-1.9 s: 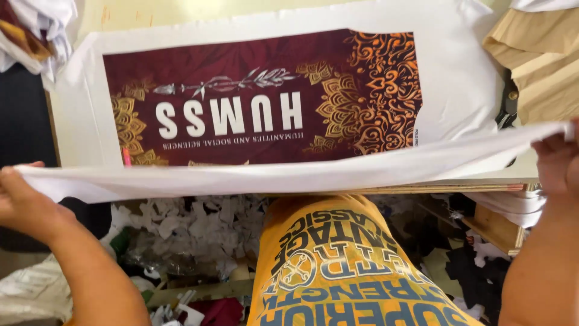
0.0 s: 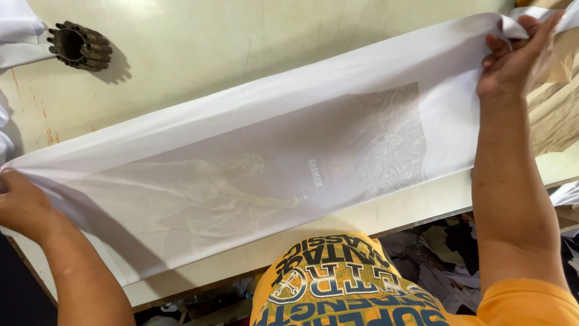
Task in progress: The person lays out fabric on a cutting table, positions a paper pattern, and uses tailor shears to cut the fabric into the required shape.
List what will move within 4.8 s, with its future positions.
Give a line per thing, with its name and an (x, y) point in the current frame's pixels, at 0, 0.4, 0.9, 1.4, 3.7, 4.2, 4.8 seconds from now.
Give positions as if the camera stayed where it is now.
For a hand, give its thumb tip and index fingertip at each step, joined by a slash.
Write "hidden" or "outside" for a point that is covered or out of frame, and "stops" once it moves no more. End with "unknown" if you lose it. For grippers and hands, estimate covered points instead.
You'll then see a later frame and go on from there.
white fabric with maroon print: (271, 158) (269, 157) (280, 154) (286, 167) (285, 163) (250, 176) (263, 167)
left hand: (4, 173)/(1, 171) (14, 170)/(16, 163) (222, 221)/(204, 202) (68, 249)/(55, 245) (43, 179)/(20, 180) (99, 222)/(63, 204) (184, 221)/(155, 201)
right hand: (562, 14)/(522, 24) (552, 14)/(510, 20) (384, 154)/(406, 116) (407, 158)/(431, 123) (411, 156)/(434, 126) (383, 172)/(399, 137) (450, 191)/(458, 171)

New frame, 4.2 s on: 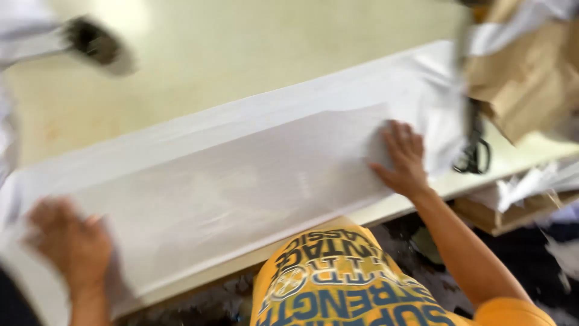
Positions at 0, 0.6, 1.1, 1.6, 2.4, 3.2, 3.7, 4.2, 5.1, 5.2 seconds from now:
white fabric with maroon print: (249, 172) (273, 188) stops
brown paper pattern marked SF: (525, 77) (525, 77) (556, 82) (509, 106) (434, 145) (441, 143) (343, 142) (302, 189) (288, 184) (288, 184)
left hand: (97, 221)/(61, 201) (186, 216)/(158, 195) (345, 171)/(334, 147) (398, 169)/(392, 151) (402, 171)/(397, 160) (356, 150)/(354, 147) (219, 192)/(217, 188) (214, 244)/(215, 243) (214, 250)/(211, 248) (213, 250)/(210, 248)
right hand: (373, 164)/(385, 131) (435, 179)/(440, 160) (489, 102)/(513, 83) unknown

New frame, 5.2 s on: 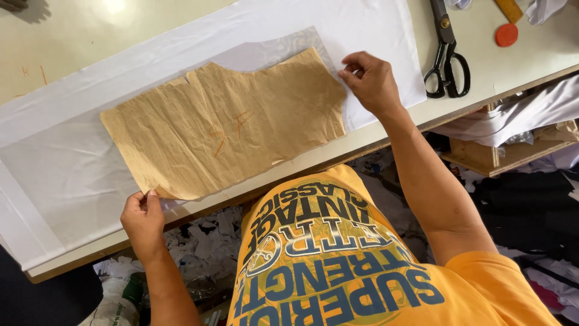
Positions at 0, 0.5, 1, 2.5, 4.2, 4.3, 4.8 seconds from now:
dark metal ring weight: hidden hidden hidden hidden hidden outside (232, 131)
left hand: (150, 192)/(152, 193) (152, 195)/(152, 195) (155, 193)/(155, 194) (241, 157)/(232, 132) (235, 157)/(226, 136) (234, 156)/(224, 136) (230, 160)/(206, 133)
right hand: (339, 74)/(343, 63) (333, 77)/(334, 78) (328, 84)/(328, 73) (275, 122)/(278, 79) unknown

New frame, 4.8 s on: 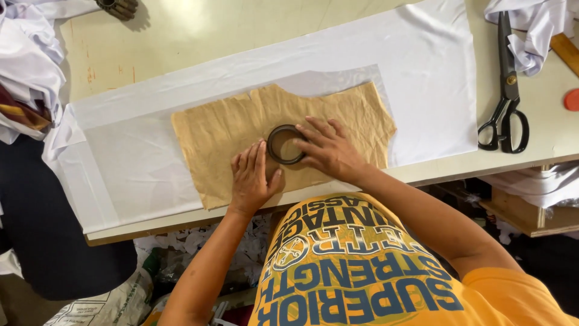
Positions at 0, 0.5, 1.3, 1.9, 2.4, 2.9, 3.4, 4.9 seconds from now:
dark metal ring weight: (288, 144) (291, 147) (244, 154) stops
round red tailor's chalk: (573, 100) (573, 100) (573, 100) outside (540, 130) (496, 164) (455, 195) (396, 157)
yellow wooden ruler: (565, 50) (565, 50) (565, 50) (565, 50) (577, 65) (510, 98) (450, 127) (367, 124)
left hand: (280, 170)/(265, 143) (301, 164)/(291, 127) (293, 174)/(284, 155) (401, 155)/(405, 148) (397, 143)/(401, 136) (374, 158)/(382, 156) (362, 155)/(369, 147) (364, 177)/(371, 132)
right hand: (300, 163)/(297, 144) (323, 171)/(329, 146) (334, 171)/(342, 147) (573, 103)/outside outside (562, 83)/outside (434, 195)/(437, 186) (393, 162)/(396, 156)

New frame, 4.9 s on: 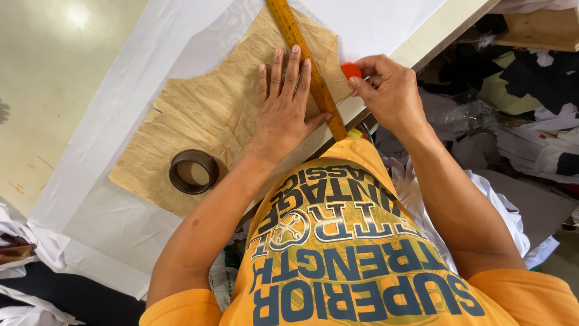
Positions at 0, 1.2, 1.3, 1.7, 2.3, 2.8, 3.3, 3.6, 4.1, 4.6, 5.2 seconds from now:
round red tailor's chalk: (351, 72) (344, 80) (344, 80) (340, 58) (343, 46) (346, 46) (357, 12) outside outside outside hidden
yellow wooden ruler: (299, 50) (306, 47) (309, 47) (309, 43) (316, 34) (328, 29) (330, 26) (340, 6) outside outside hidden
black tailor shears: outside outside outside outside outside outside outside outside outside outside (509, 38)
left hand: (333, 113)/(308, 58) (327, 105)/(311, 43) (325, 103)/(312, 40) (325, 102)/(313, 40) (316, 93)/(323, 24) (310, 83)/(337, 18) (309, 83)/(339, 20) (327, 53)/(331, 14) (336, 21)/(324, 12) outside (352, 18)/(347, 24)
right hand: (352, 79)/(352, 68) (347, 87)/(343, 87) (346, 86)/(343, 88) (339, 65)/(337, 68) (339, 54)/(341, 60) (340, 56)/(344, 64) (361, 7)/(363, 19) outside outside outside (515, 82)/(501, 75)

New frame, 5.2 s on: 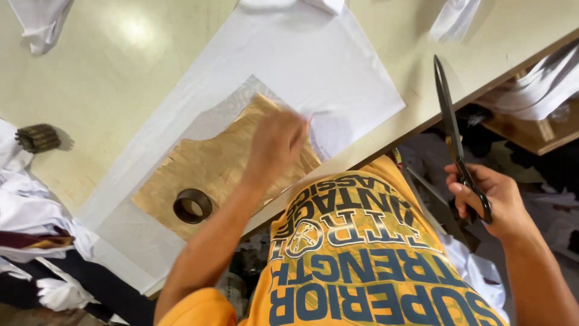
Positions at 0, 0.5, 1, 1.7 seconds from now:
brown paper pattern marked SF: (226, 165) (221, 166) (215, 170) (214, 168)
black tailor shears: (454, 145) (376, 223) (345, 224) (338, 218)
left hand: (304, 129)/(301, 131) (305, 162)/(308, 163) (266, 174)/(269, 172) (261, 170)/(265, 171)
right hand: (450, 185)/(446, 174) (386, 258)/(380, 242) (347, 258)/(348, 242) (332, 249)/(341, 236)

